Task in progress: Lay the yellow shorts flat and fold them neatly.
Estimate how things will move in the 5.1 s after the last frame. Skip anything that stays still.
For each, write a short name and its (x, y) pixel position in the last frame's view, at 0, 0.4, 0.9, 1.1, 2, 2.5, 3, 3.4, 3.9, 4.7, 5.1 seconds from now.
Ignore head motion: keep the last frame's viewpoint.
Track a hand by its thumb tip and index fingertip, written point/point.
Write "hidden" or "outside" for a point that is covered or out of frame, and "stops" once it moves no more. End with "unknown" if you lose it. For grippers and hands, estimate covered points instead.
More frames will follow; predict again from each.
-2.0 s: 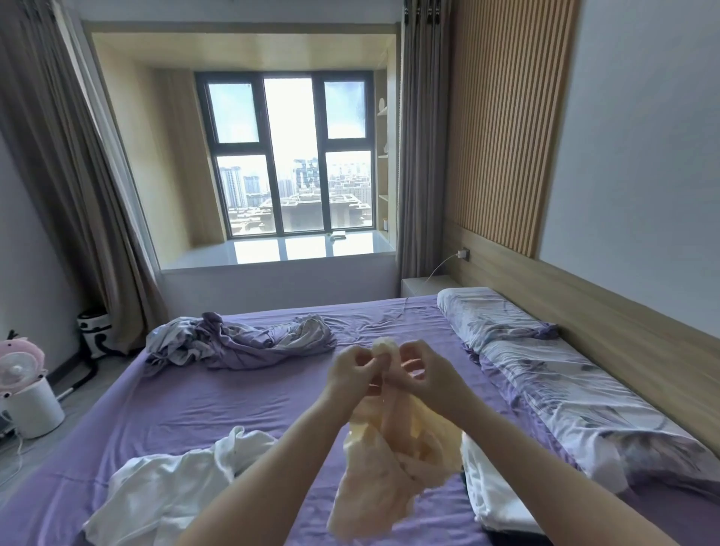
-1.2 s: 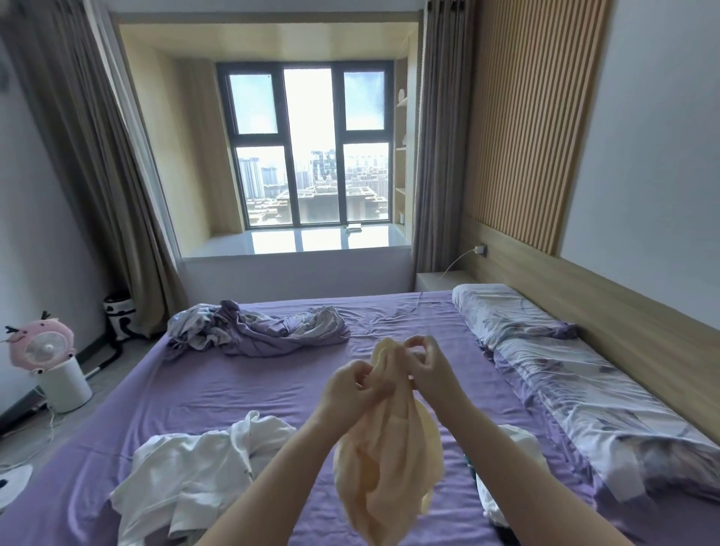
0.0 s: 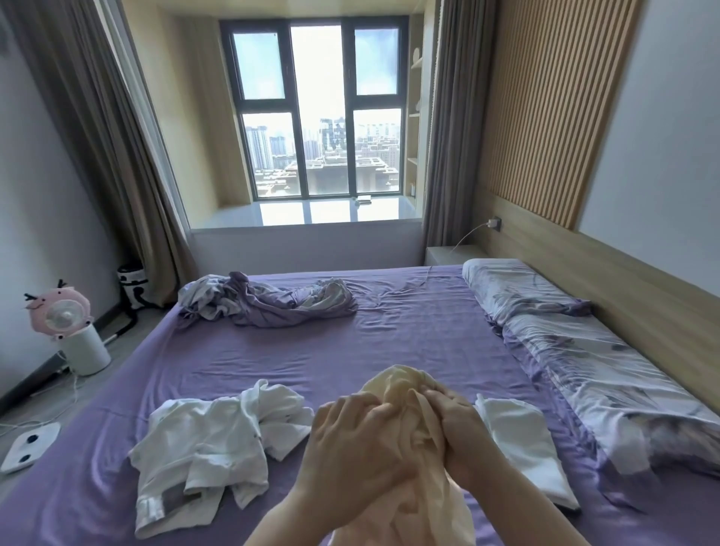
yellow shorts: (414, 467) (424, 464) (396, 492) (382, 483) (397, 501) (366, 520) (341, 533) (401, 535) (350, 515) outside (359, 508)
left hand: (416, 468)/(400, 411) (392, 467)/(392, 414) (393, 415)/(378, 440) (370, 399)/(379, 425) (381, 474)/(376, 468) (354, 419)/(366, 434) (319, 430)/(319, 419) (381, 469)/(370, 483) (302, 410)/(316, 416) (378, 439)/(380, 429) (354, 420)/(350, 397)
right hand: (419, 391)/(401, 383) (423, 408)/(402, 408) (393, 425)/(407, 419) (403, 431)/(409, 430) (421, 408)/(414, 416) (387, 456)/(392, 452) (377, 448)/(371, 455) (391, 441)/(390, 450) (412, 473)/(407, 479) (408, 481)/(398, 471) (384, 480)/(384, 491)

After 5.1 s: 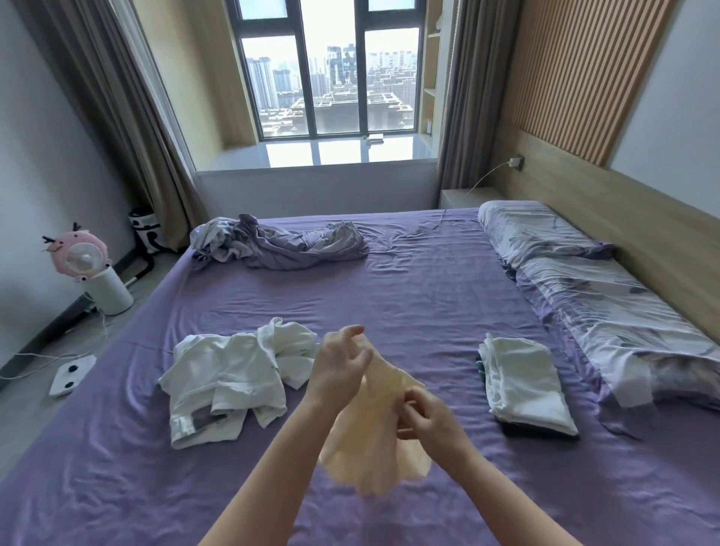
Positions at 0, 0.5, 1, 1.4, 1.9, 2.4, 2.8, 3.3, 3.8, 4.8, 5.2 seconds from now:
yellow shorts: (371, 426) (398, 449) (384, 444) (397, 453) (374, 441) (347, 433) (335, 412) (352, 422) (358, 379) (376, 369) (375, 378)
left hand: (367, 348)/(362, 328) (389, 384)/(382, 385) (364, 373)/(348, 343) (393, 388)/(377, 393) (358, 366)/(355, 360) (315, 338)/(325, 339) (346, 319)/(345, 334) (293, 321)/(309, 299) (269, 328)/(279, 324) (286, 303)/(290, 303) (309, 314)/(298, 322)
right hand: (395, 402)/(395, 411) (396, 365)/(390, 365) (406, 388)/(405, 384) (394, 375)/(381, 363) (413, 402)/(418, 411) (437, 434)/(423, 413) (377, 403)/(382, 382) (403, 363)/(401, 357) (423, 335)/(416, 330) (457, 313)/(447, 318) (431, 324)/(439, 319)

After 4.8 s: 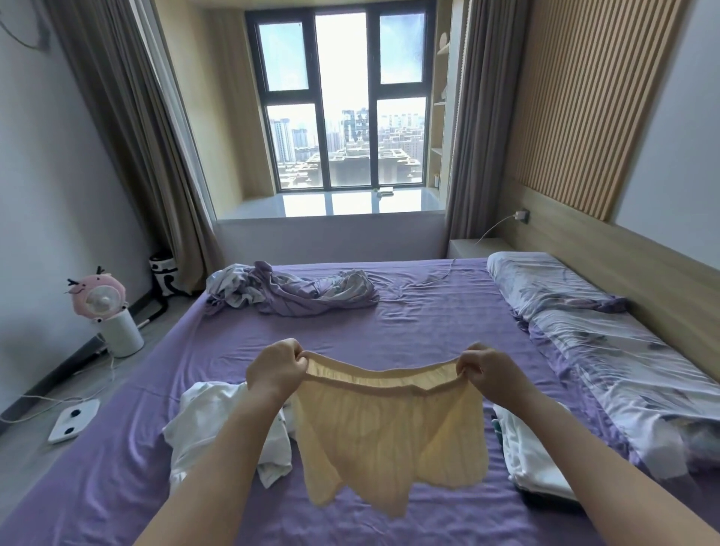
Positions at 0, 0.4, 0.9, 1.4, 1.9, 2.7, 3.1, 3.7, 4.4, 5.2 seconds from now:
yellow shorts: (388, 428) (387, 437) (376, 431) (380, 444) (387, 433) (394, 439) (389, 436) (387, 431) (385, 428) (391, 421)
left hand: (300, 355)/(304, 355) (322, 367)/(311, 375) (328, 357)/(307, 372) (324, 363)/(329, 362) (318, 358)/(305, 359) (318, 355)/(319, 355) (340, 354)/(331, 366) (303, 351)/(305, 357) (306, 336)/(289, 350) (320, 356)/(304, 368)
right hand: (470, 371)/(460, 375) (444, 381)/(452, 376) (434, 399)/(450, 388) (439, 391)/(435, 392) (464, 373)/(469, 371) (478, 372)/(444, 371) (448, 385)/(442, 383) (454, 407)/(471, 396) (483, 377)/(483, 379) (470, 356)/(467, 358)

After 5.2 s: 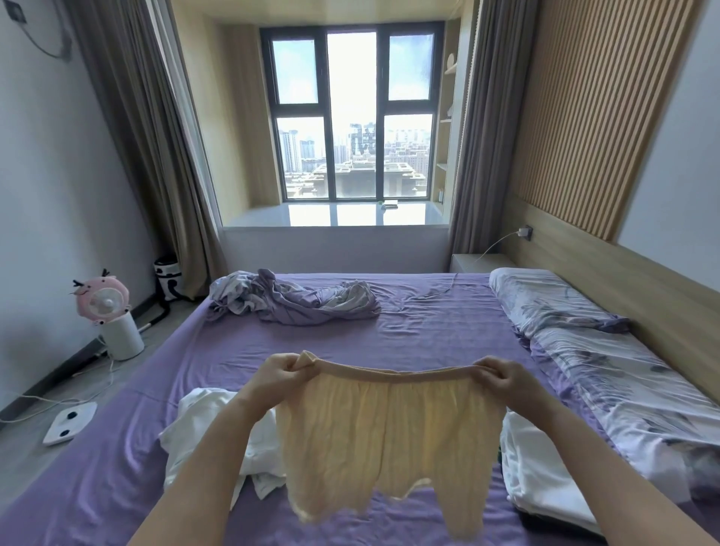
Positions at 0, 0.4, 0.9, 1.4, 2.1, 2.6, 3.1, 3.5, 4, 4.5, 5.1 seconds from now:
yellow shorts: (389, 433) (395, 453) (374, 454) (395, 456) (390, 459) (379, 448) (389, 455) (391, 541) outside outside outside
left hand: (321, 365)/(305, 377) (367, 367)/(359, 377) (391, 368)/(385, 379) (381, 362)/(387, 359) (345, 372)/(354, 369) (343, 370)/(349, 367) (350, 442)/(363, 439) (353, 535)/outside outside outside (348, 529)/(351, 530)
right hand: (470, 370)/(467, 373) (424, 377)/(413, 373) (403, 387)/(394, 390) (403, 406)/(411, 401) (397, 427)/(411, 415) (417, 386)/(414, 379) (424, 452)/(417, 441) outside/(412, 522) outside outside (434, 528)/(424, 517)

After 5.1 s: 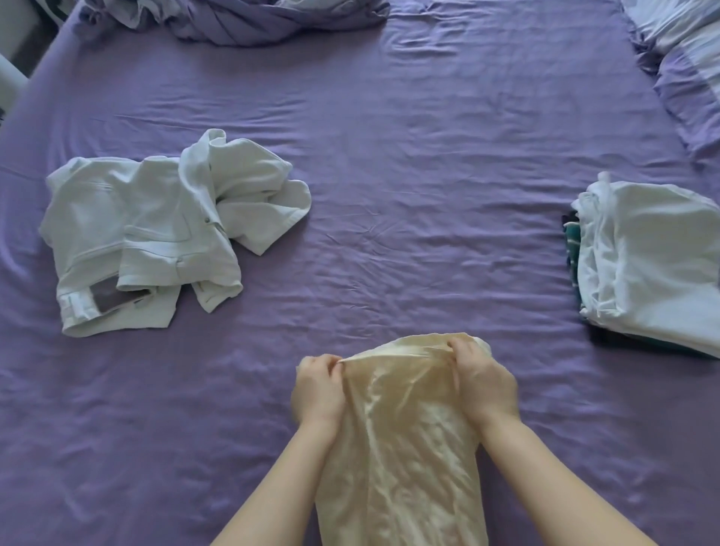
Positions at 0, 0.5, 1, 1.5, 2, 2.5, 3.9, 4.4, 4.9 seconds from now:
yellow shorts: (403, 445) (401, 463) (401, 463) (401, 463) (401, 463) (404, 461) (397, 416) (409, 405) (546, 294)
left hand: (335, 356)/(340, 354) (398, 464)/(393, 416) outside/(383, 503) outside/(400, 545) outside outside (352, 399)/(288, 390) (377, 356)/(366, 356) (537, 209)/(521, 208)
right hand: (465, 358)/(449, 341) (429, 442)/(442, 406) outside/(440, 483) outside outside outside (422, 386)/(468, 335) (439, 388)/(478, 345) (595, 315)/(635, 284)

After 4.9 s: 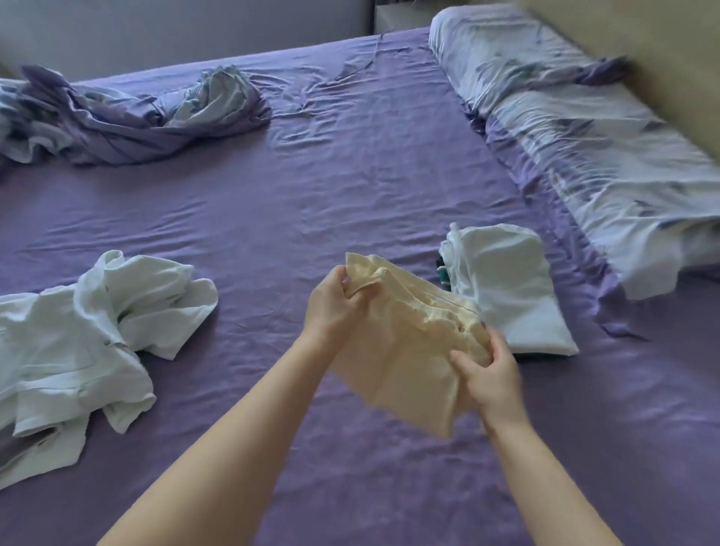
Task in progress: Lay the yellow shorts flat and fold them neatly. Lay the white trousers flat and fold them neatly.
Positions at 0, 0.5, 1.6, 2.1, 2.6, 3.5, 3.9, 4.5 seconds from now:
yellow shorts: (407, 343) (530, 268) (511, 277) (501, 288) hidden hidden hidden hidden
white trousers: (84, 355) (84, 355) (84, 355) (84, 355) (84, 355) (74, 351) (9, 377) outside
left hand: (376, 281)/(366, 281) (535, 205)/(518, 199) (494, 303)/(488, 272) (352, 356)/(340, 340) (145, 447)/(142, 440) outside outside unknown
right hand: (447, 352)/(472, 319) (556, 309)/(575, 279) (500, 321)/(502, 300) (386, 359)/(388, 338) (175, 434)/(186, 402) (116, 402)/(91, 381) (42, 422)/(21, 380) unknown

